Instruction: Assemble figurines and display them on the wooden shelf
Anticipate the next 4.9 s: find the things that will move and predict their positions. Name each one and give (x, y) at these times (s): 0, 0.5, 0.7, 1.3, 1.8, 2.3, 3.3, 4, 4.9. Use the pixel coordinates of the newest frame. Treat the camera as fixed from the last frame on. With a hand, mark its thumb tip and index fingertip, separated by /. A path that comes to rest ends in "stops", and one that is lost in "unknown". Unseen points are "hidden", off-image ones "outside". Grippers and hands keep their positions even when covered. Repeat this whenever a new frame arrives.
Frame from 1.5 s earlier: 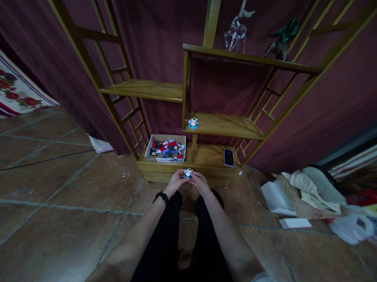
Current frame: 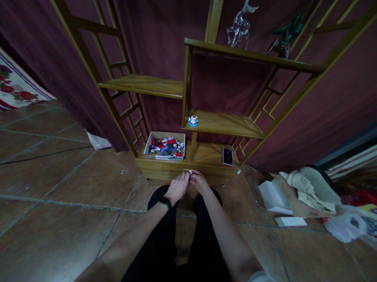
left hand: (187, 182)/(190, 176) (183, 178)/(187, 173) (183, 179)/(188, 174) (184, 179)/(188, 175) (184, 179)/(189, 174) (186, 177)/(188, 170) (189, 175)/(190, 170) stops

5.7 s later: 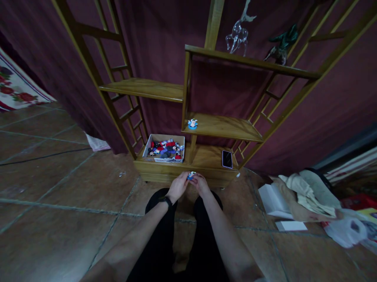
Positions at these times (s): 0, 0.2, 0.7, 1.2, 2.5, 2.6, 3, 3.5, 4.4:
left hand: (190, 182)/(193, 175) (188, 184)/(194, 176) (187, 185)/(195, 177) (188, 179)/(190, 174) (186, 175)/(186, 174) stops

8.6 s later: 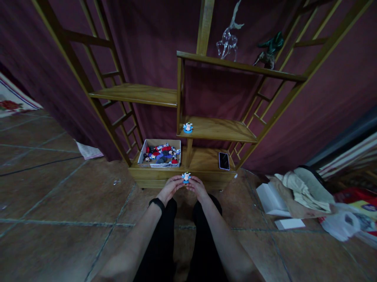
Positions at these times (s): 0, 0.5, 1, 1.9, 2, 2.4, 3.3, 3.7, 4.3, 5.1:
cartoon figurine on a blue round base: (186, 179) (186, 179) (186, 179) (209, 162) (221, 151) (249, 129) (246, 133) (247, 134) (247, 133) (248, 136)
left hand: (184, 180)/(184, 178) (184, 181)/(184, 178) (184, 181)/(185, 178) (184, 177)/(185, 175) (184, 177)/(185, 175) (184, 177)/(184, 174) (184, 177)/(184, 174) (184, 176)/(185, 174) (183, 176)/(184, 174) (154, 162)/(153, 158)
right hand: (188, 179)/(189, 178) (188, 179)/(189, 178) (188, 179)/(189, 178) (210, 163)/(211, 160) (222, 151)/(223, 148) (248, 128)/(250, 127) (247, 134)/(247, 129) (247, 134)/(247, 131) (248, 134)/(249, 128) (190, 169)/(190, 166)

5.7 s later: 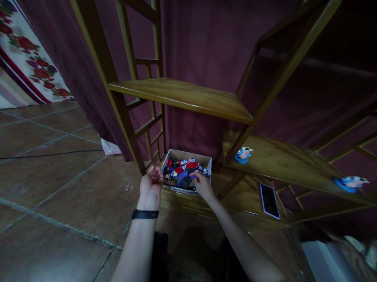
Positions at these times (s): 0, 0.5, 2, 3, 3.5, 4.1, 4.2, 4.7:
small blue and white cartoon figurine: hidden hidden (211, 196) (214, 188) (213, 185) stops
blue round base: hidden hidden hidden (190, 174) (207, 187) stops
left hand: (157, 174)/(153, 168) (155, 170)/(152, 164) (181, 180)/(179, 179) (189, 175)/(187, 174) (210, 187)/(205, 184) stops
right hand: (195, 179)/(189, 177) (187, 179)/(184, 181) (212, 196)/(209, 193) (217, 189)/(215, 186) (214, 186)/(213, 181) (214, 186)/(213, 179) (215, 187)/(213, 179) (214, 188)/(210, 180)

